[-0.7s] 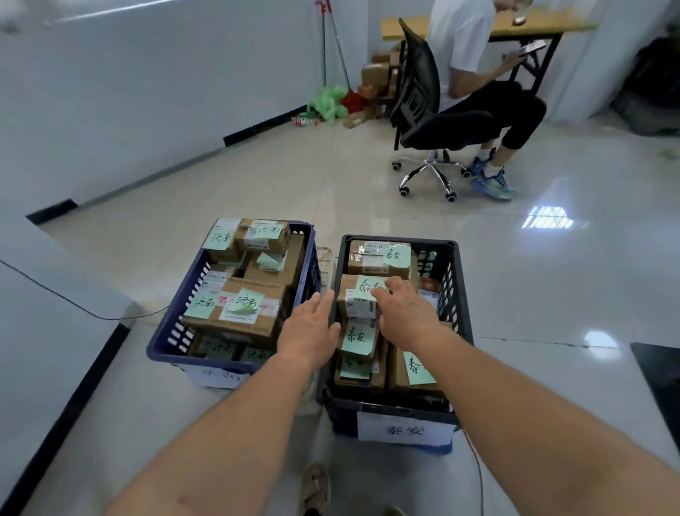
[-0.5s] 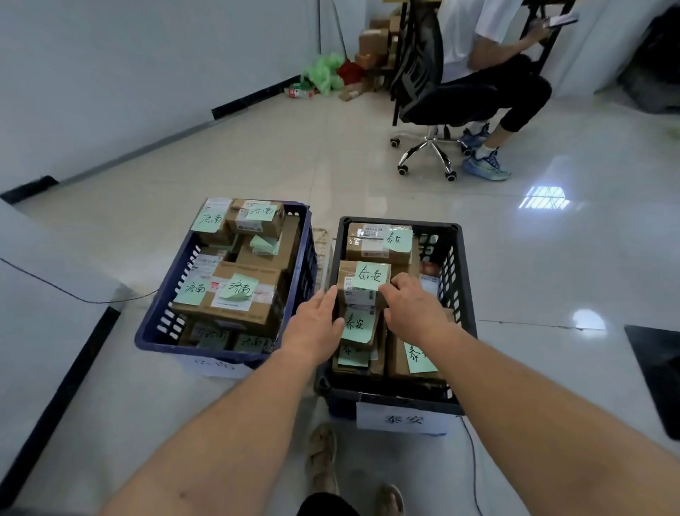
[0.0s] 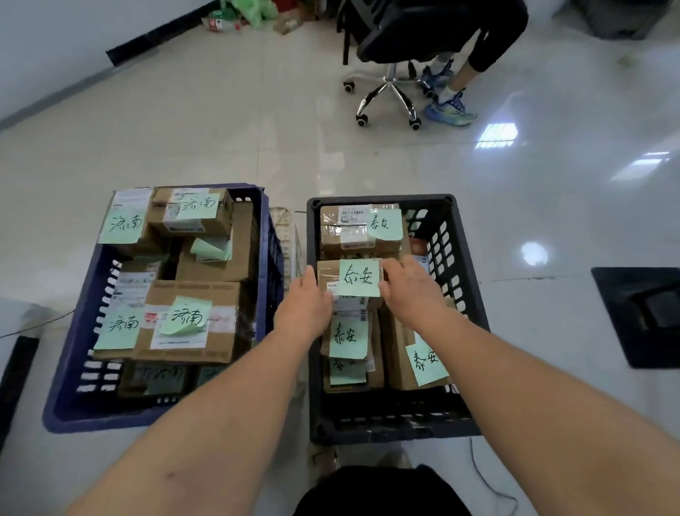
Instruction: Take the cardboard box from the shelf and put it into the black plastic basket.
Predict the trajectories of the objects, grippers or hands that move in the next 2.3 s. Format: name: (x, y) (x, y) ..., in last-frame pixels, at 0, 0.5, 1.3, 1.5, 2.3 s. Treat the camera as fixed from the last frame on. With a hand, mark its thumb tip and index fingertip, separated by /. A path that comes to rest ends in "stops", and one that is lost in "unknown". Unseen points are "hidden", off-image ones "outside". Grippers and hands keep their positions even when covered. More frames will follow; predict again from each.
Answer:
small cardboard box with green note: (350, 281) (358, 282) (445, 252) (449, 245) (434, 248)
left hand: (328, 286)/(311, 263) (336, 285)/(336, 267) (428, 236)/(434, 235) (430, 224)/(441, 223) (404, 243)/(414, 228)
right hand: (381, 277)/(382, 260) (378, 287)/(381, 261) (451, 268)/(467, 269) (450, 261)/(465, 264) (436, 289)/(439, 278)

